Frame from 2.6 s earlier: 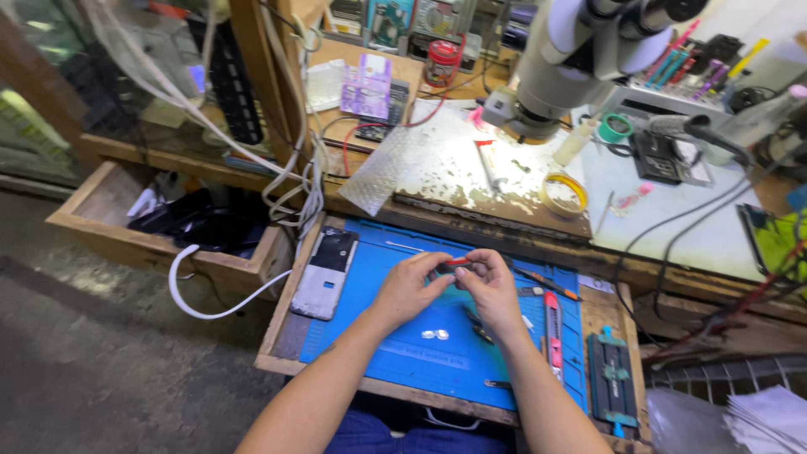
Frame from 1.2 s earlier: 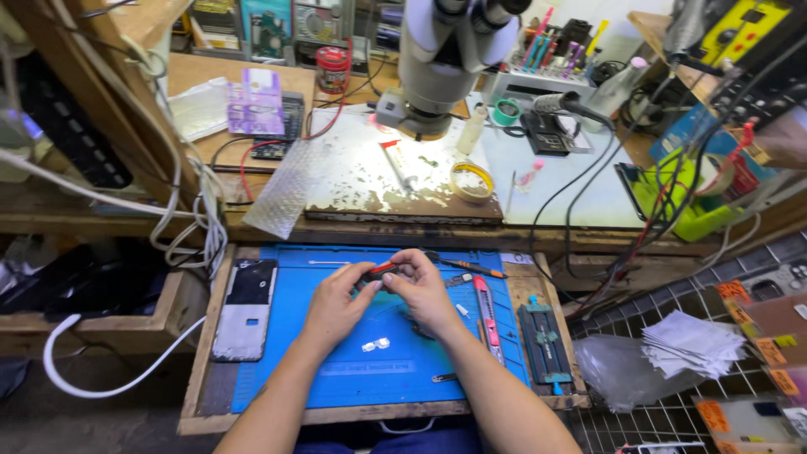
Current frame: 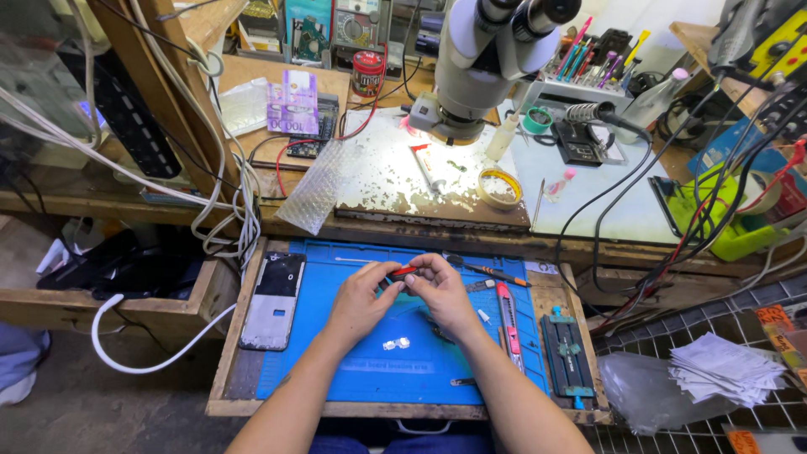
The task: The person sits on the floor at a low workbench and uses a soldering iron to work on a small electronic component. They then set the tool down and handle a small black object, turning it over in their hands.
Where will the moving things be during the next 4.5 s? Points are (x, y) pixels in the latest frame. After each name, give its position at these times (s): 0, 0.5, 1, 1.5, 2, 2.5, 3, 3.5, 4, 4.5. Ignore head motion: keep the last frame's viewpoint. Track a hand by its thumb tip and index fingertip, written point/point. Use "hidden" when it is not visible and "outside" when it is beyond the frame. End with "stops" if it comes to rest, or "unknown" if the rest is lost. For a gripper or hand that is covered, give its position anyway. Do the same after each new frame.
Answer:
left hand: (402, 285)/(399, 267) (402, 287)/(400, 269) (403, 288)/(401, 271) (400, 286)/(398, 273) (403, 285)/(396, 276) (400, 290)/(394, 280) (403, 290)/(403, 279) (402, 288)/(403, 281) (402, 290)/(399, 285) (399, 287)/(397, 285)

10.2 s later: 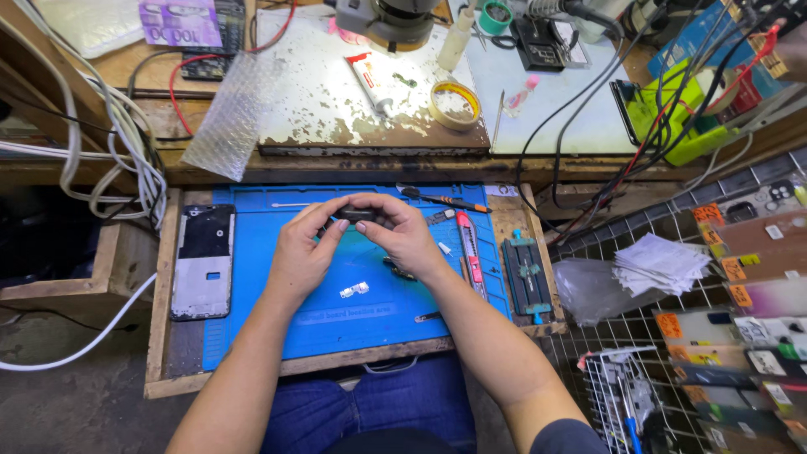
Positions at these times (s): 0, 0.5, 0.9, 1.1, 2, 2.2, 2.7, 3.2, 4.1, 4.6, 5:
left hand: (344, 222)/(346, 199) (337, 219)/(339, 199) (335, 220)/(340, 195) (333, 217)/(339, 192) (334, 219)/(339, 195) (338, 222)/(340, 195) (345, 225)/(343, 202) (339, 220)/(340, 209) (339, 221)/(340, 214) stops
right hand: (360, 227)/(355, 203) (356, 233)/(350, 206) (354, 235)/(350, 207) (354, 233)/(348, 203) (356, 237)/(344, 208) (356, 239)/(345, 213) (354, 237)/(349, 198) (357, 234)/(351, 198) (359, 233)/(355, 197) (358, 232)/(353, 196) (351, 240)/(347, 196)

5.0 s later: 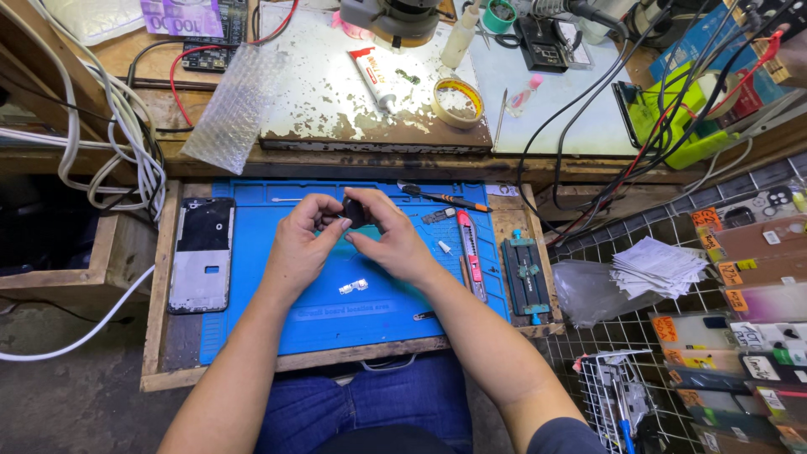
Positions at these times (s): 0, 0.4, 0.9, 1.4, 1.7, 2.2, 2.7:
left hand: (347, 221)/(341, 214) (347, 222)/(343, 217) (349, 222)/(345, 218) (343, 216)/(339, 190) (338, 213)/(332, 196) (332, 206)/(336, 215) (342, 214)/(349, 210)
right hand: (351, 236)/(348, 191) (351, 234)/(347, 192) (352, 234)/(349, 193) (350, 233)/(347, 192) (354, 229)/(349, 199) (360, 220)/(353, 204) (360, 217)/(352, 203)

